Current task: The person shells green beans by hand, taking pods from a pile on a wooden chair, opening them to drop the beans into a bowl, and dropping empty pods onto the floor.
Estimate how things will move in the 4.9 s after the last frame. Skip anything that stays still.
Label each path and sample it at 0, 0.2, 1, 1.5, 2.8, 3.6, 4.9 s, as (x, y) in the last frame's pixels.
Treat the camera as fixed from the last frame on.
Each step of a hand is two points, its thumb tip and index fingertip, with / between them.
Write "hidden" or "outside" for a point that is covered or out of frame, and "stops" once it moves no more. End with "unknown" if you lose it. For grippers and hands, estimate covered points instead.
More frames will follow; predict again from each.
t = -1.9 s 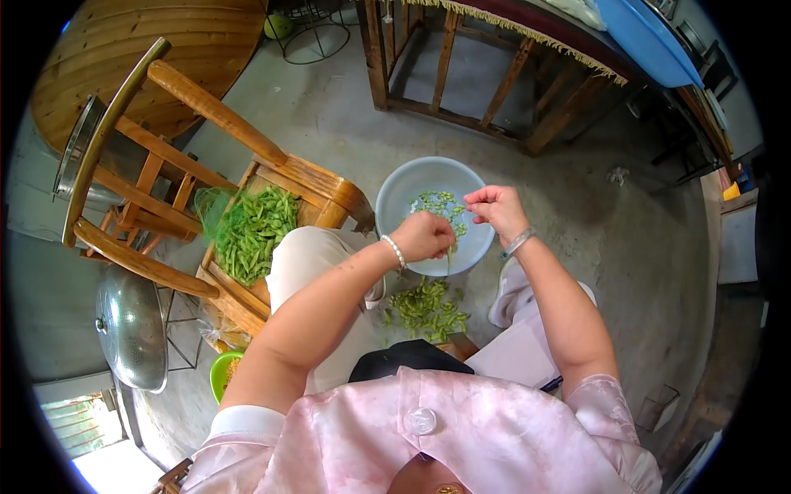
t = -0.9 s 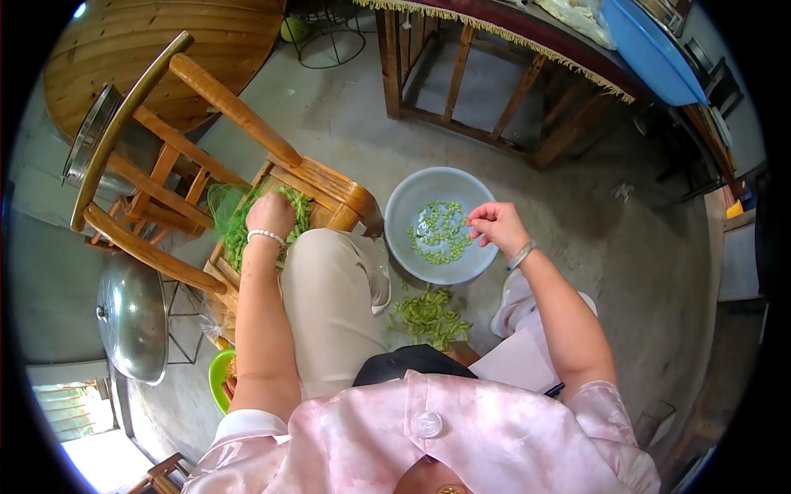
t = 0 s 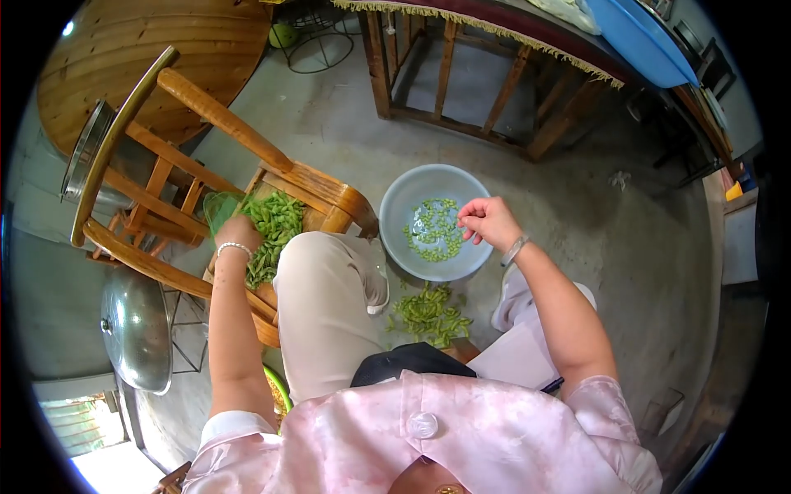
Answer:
left hand: (252, 235)/(249, 235) (249, 221)/(244, 224) (440, 220)/(434, 235) (442, 227)/(441, 236) (441, 234)/(444, 237) (441, 218)/(439, 229) (421, 249)/(424, 246)
right hand: (463, 219)/(460, 219) (462, 219)/(459, 220) (454, 227)/(451, 216) (454, 234)/(452, 221) (451, 222)/(459, 234) (461, 218)/(459, 210) (465, 216)/(462, 217)

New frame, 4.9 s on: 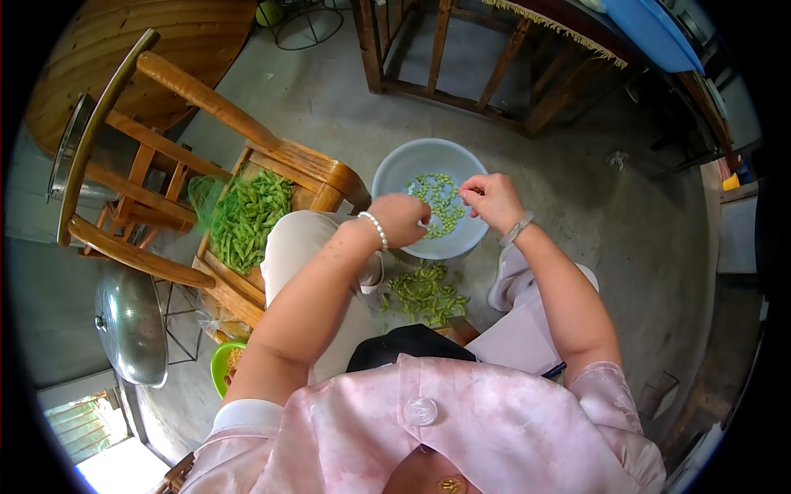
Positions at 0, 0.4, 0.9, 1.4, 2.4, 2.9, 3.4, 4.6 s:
left hand: (417, 227)/(420, 224) (269, 180)/(268, 182) (252, 222)/(247, 217) (283, 172)/(284, 180) (440, 202)/(440, 216) (438, 206)/(434, 216) (445, 207)/(447, 218) (444, 206)/(436, 221)
right hand: (463, 193)/(461, 194) (463, 196)/(461, 198) (463, 198)/(461, 200) (462, 200)/(459, 202) (450, 208)/(449, 201) (444, 217)/(458, 213) (453, 189)/(454, 214) (451, 210)/(454, 223)

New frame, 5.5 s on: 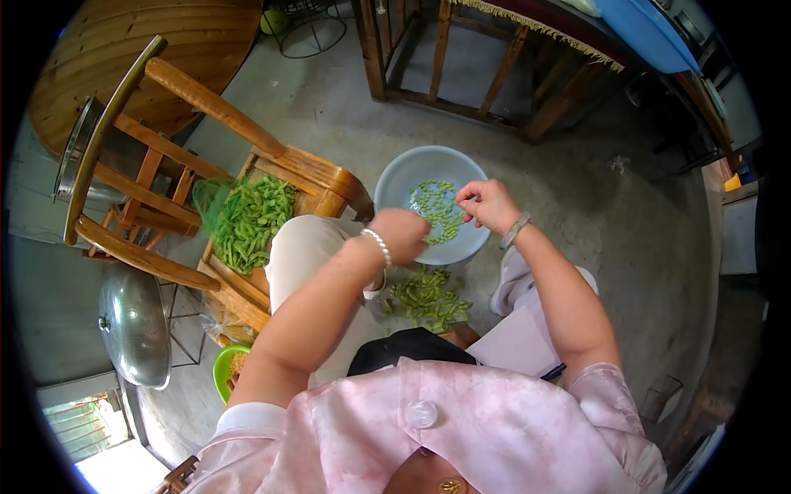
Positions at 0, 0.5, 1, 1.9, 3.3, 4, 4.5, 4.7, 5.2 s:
left hand: (420, 244)/(420, 236) (258, 234)/(256, 240) (265, 242)/(255, 241) (260, 203)/(261, 199) (452, 205)/(446, 205) (449, 193)/(448, 206) (449, 198)/(446, 210) (445, 198)/(444, 207) (445, 201)/(451, 209)

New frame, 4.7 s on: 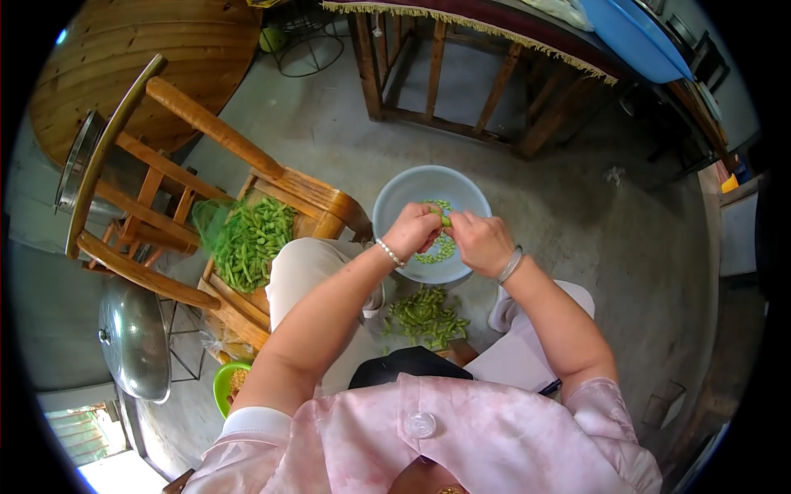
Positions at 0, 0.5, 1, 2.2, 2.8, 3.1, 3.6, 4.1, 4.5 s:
left hand: (440, 221)/(439, 230) (440, 224)/(445, 231) (452, 215)/(451, 230) (434, 207)/(433, 223) (439, 205)/(441, 212) (446, 214)/(449, 219) (445, 207)/(450, 215) (451, 212)/(457, 213) (447, 214)/(449, 220)
right hand: (451, 231)/(459, 228) (457, 212)/(454, 231) (464, 207)/(462, 232) (458, 210)/(459, 201) (460, 208)/(453, 204) (460, 212)/(454, 204) (463, 214)/(456, 200) (464, 204)/(453, 208) (457, 208)/(449, 208)

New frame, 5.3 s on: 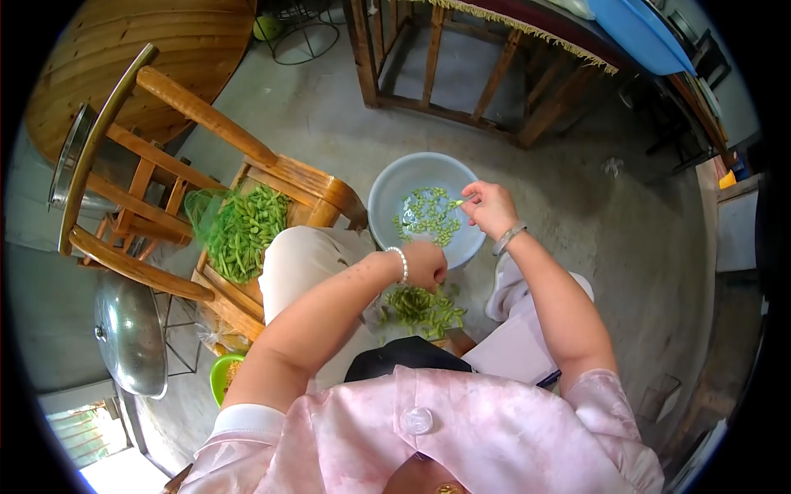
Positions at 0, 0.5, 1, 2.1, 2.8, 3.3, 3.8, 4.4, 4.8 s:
green bean pod: hidden hidden hidden (439, 200) (445, 196) (448, 198) (445, 202) (449, 203) (455, 204)
left hand: (435, 288)/(434, 280) (342, 194)/(333, 195) (267, 235)/(261, 235) (437, 206)/(434, 195) (442, 198)/(443, 213) (446, 205)/(445, 219) (442, 208)/(446, 216) (442, 210)/(443, 219) (453, 200)/(449, 222)
right hand: (464, 205)/(464, 197) (471, 200)/(468, 199) (462, 207)/(459, 209) (451, 211)/(442, 211) (457, 206)/(452, 194) (456, 205)/(454, 193) (453, 211)/(455, 201) (459, 198)/(456, 209) (461, 195)/(455, 212)

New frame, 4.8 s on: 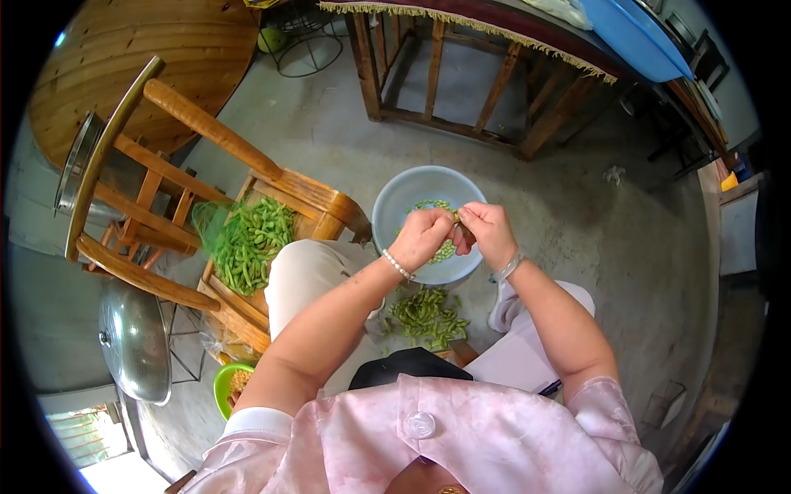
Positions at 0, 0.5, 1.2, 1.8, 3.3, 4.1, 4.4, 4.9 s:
green bean pod: hidden hidden hidden hidden (242, 207) (442, 225) (447, 214) (447, 223)
left hand: (454, 215)/(451, 237) (448, 217)/(446, 237) (441, 216)/(432, 229) (435, 216)/(434, 231) (245, 207)/(248, 211) (443, 229)/(439, 218) (440, 220)/(437, 232) (443, 226)/(442, 238)
right hand: (462, 209)/(456, 226) (459, 216)/(450, 223) (455, 217)/(451, 211) (456, 209)/(451, 201) (457, 252)/(454, 239) (450, 234)/(446, 228) (459, 223)/(456, 213) (455, 229)/(453, 219)

